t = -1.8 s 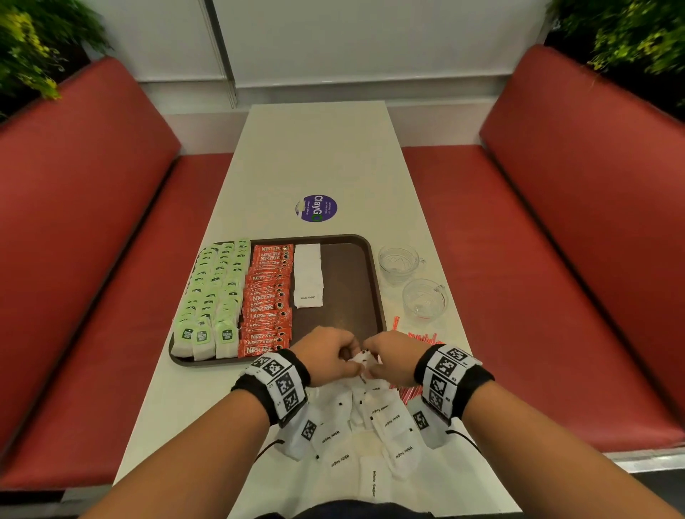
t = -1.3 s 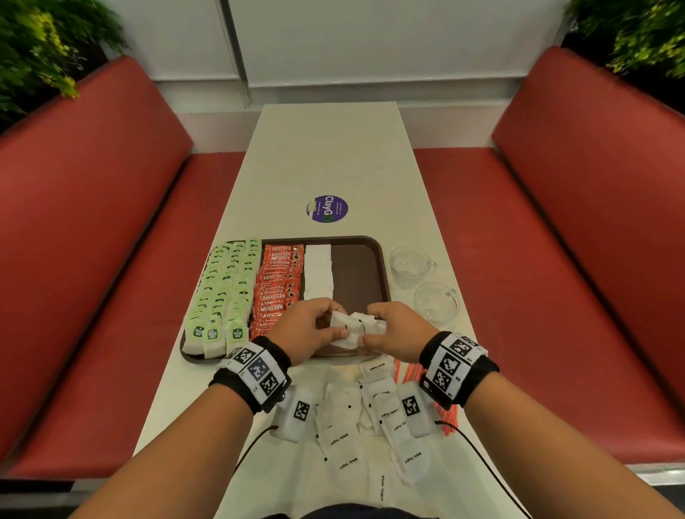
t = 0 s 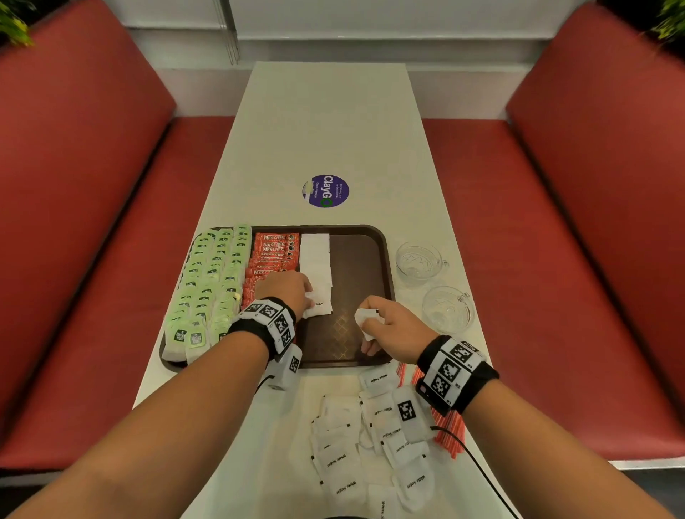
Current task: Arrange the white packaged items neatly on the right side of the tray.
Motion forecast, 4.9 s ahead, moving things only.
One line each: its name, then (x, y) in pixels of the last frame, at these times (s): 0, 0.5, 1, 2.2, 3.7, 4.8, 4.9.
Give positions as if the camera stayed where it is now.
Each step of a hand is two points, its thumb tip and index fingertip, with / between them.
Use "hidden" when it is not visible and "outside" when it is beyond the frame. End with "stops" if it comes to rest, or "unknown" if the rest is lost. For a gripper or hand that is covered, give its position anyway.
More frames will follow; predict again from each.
white sugar packet: (367, 320) (366, 324) (363, 323) (357, 323) (325, 321) (316, 321) (316, 321)
white sugar packet: hidden hidden (353, 309) (319, 313) hidden hidden hidden
left hand: (313, 300)/(308, 288) (316, 304)/(311, 295) (349, 303)/(344, 304) (317, 311)/(315, 301) (323, 320)/(324, 311) (374, 425)/(360, 400) (372, 423)/(363, 402)
right hand: (360, 318)/(356, 321) (356, 310)/(356, 308) (356, 289)/(353, 303) (363, 312)/(365, 310) (378, 390)/(373, 379) (374, 421)/(370, 392) (373, 422)/(372, 395)

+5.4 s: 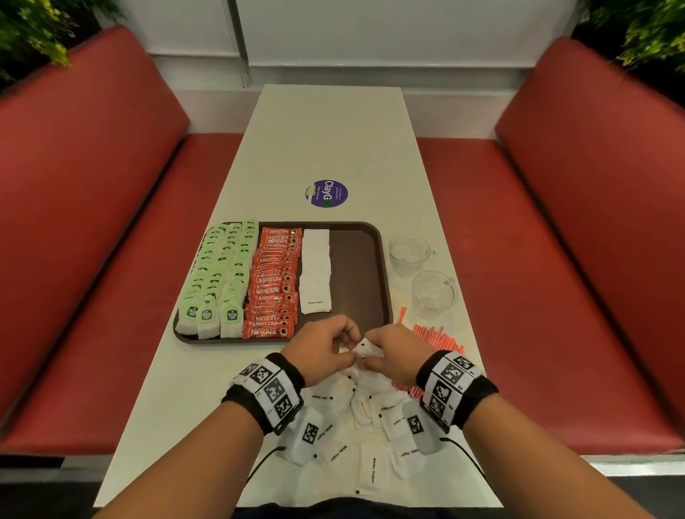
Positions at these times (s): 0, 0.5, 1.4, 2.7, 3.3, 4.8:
white sugar packet: (367, 350) (345, 319) (351, 303) (335, 301) (331, 300) (338, 306)
left hand: (358, 358)/(358, 342) (341, 323)/(335, 319) (308, 298)/(302, 287) (322, 297)/(319, 297) (329, 302)/(322, 301) (318, 321)/(318, 309)
right hand: (357, 362)/(371, 363) (333, 321)/(348, 325) (339, 302)/(336, 300) (331, 284)/(329, 287) (324, 278)/(320, 281) (337, 307)/(328, 304)

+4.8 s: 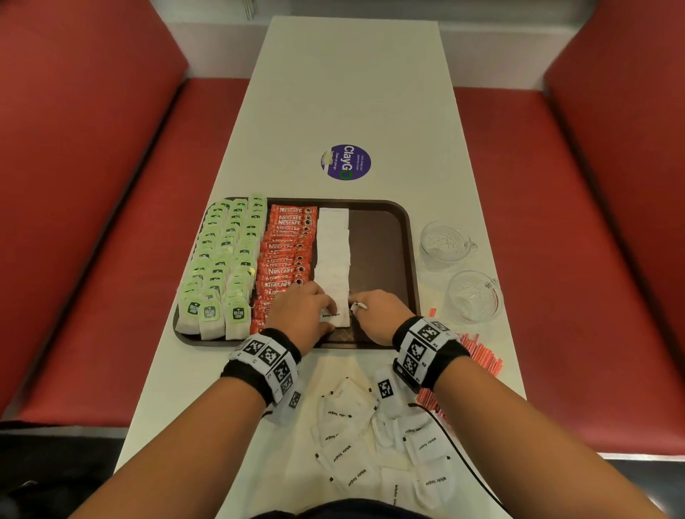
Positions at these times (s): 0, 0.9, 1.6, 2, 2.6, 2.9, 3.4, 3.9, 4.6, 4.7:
white sugar packet: (359, 306) (330, 320) (335, 326) (331, 327) hidden hidden hidden hidden hidden hidden
white sugar packet: hidden hidden hidden hidden (366, 366) (359, 338) (365, 325) (370, 331) (382, 305) (382, 305)
left hand: (336, 322)/(335, 308) (325, 311)/(322, 306) (338, 324)/(333, 309) (362, 401)/(368, 372) (366, 371)/(363, 359) (361, 352)/(360, 333) (362, 333)/(361, 322) (360, 318)/(366, 319) (323, 318)/(321, 312) (329, 321)/(325, 304)
right hand: (357, 307)/(346, 301) (364, 297)/(345, 282) (364, 321)/(341, 298) (378, 343)/(364, 331) (368, 394)/(365, 364) (366, 339)/(365, 334) (355, 337)/(349, 300) (350, 352)/(352, 326) (385, 315)/(382, 300) (385, 313)/(382, 301)

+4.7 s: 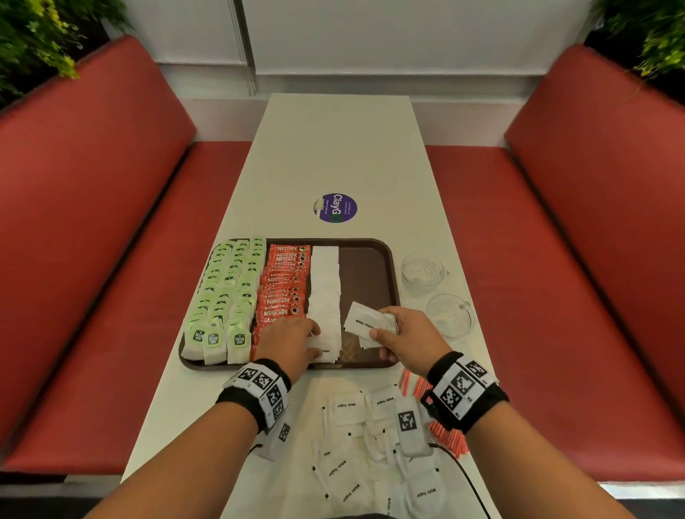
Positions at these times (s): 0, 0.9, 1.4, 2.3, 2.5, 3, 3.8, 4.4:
white sugar packet: (368, 323) (386, 311) (384, 300) (374, 276) (383, 280) (381, 287) (379, 267) (352, 256)
white sugar packet: hidden (355, 264) (353, 247) (354, 242) (354, 242) hidden hidden hidden
white sugar packet: hidden hidden hidden hidden (365, 272) (352, 255) hidden hidden
left hand: (323, 344)/(319, 329) (344, 260)/(344, 258) (348, 244)/(343, 238) (374, 280)/(369, 274) (363, 268)/(361, 264) (349, 249)/(346, 248) (385, 260)/(380, 264) (347, 257)/(342, 249)
right hand: (371, 330)/(369, 321) (378, 312)/(376, 307) (387, 308)/(384, 301) (373, 280)/(384, 283) (375, 281)/(386, 283) (385, 293)/(385, 290) (385, 275)/(386, 270) (389, 335)/(388, 323)

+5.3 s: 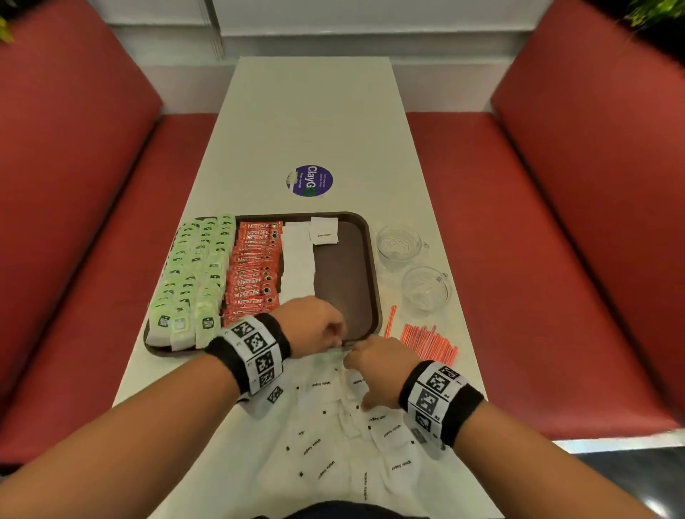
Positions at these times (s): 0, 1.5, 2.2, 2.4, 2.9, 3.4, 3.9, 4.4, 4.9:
white sugar packet: hidden (317, 301) (325, 239) (327, 243) (327, 242) hidden hidden hidden hidden
white sugar packet: hidden (348, 301) (361, 275) (358, 270) (356, 255) (372, 244) (363, 263) (356, 258) (352, 248)
white sugar packet: hidden hidden hidden hidden hidden (346, 232) (327, 247) (330, 245) hidden
left hand: (340, 340)/(342, 335) (320, 306)/(322, 289) (322, 235)/(320, 233) (322, 240)/(318, 229) (339, 226)/(333, 227) (343, 230)/(340, 227) (325, 245)/(318, 236) (328, 251)/(328, 240) (351, 243)/(352, 241)
right hand: (361, 407)/(354, 369) (328, 307)/(338, 310) (359, 264)/(355, 263) (356, 259)/(353, 262) (361, 248)/(354, 249) (362, 242)/(357, 241) (361, 257)/(356, 254) (365, 250)/(362, 251) (363, 246)/(364, 241)

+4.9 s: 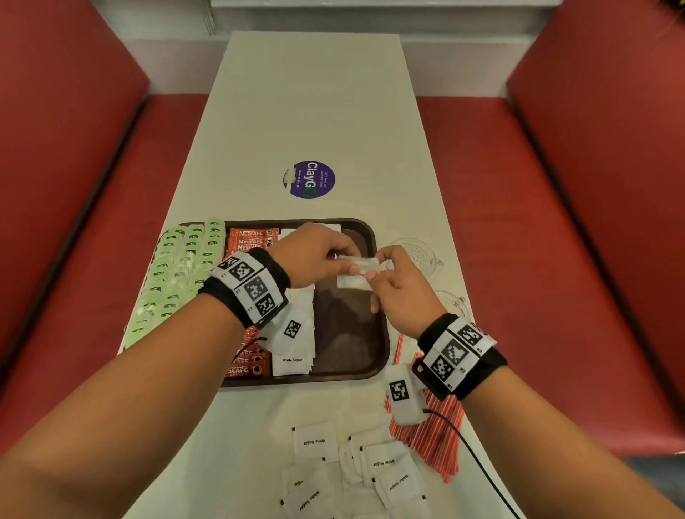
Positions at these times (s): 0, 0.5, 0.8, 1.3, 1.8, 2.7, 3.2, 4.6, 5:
white sugar packet: (359, 273) (329, 268) (334, 267) (327, 271) (327, 271) (327, 271) (327, 271) hidden hidden
white sugar packet: hidden hidden hidden hidden hidden hidden (328, 326) (333, 277) (339, 278)
bunch of white sugar packets: hidden hidden hidden hidden (373, 454) (360, 388) (370, 340) (374, 310) (373, 297)
left hand: (357, 265)/(357, 261) (327, 261)/(322, 252) (332, 270)/(335, 261) (377, 380)/(370, 373) (364, 470)/(361, 434) (361, 373)/(357, 359) (333, 320)/(331, 306) (334, 273)/(333, 261) (372, 253)/(355, 274)
right hand: (371, 270)/(372, 264) (362, 357)/(364, 339) (375, 423)/(371, 381) (396, 492)/(382, 431) (386, 467)/(379, 434) (352, 390)/(352, 359) (344, 336)/(360, 328) (369, 291)/(366, 292) (375, 267)/(368, 278)

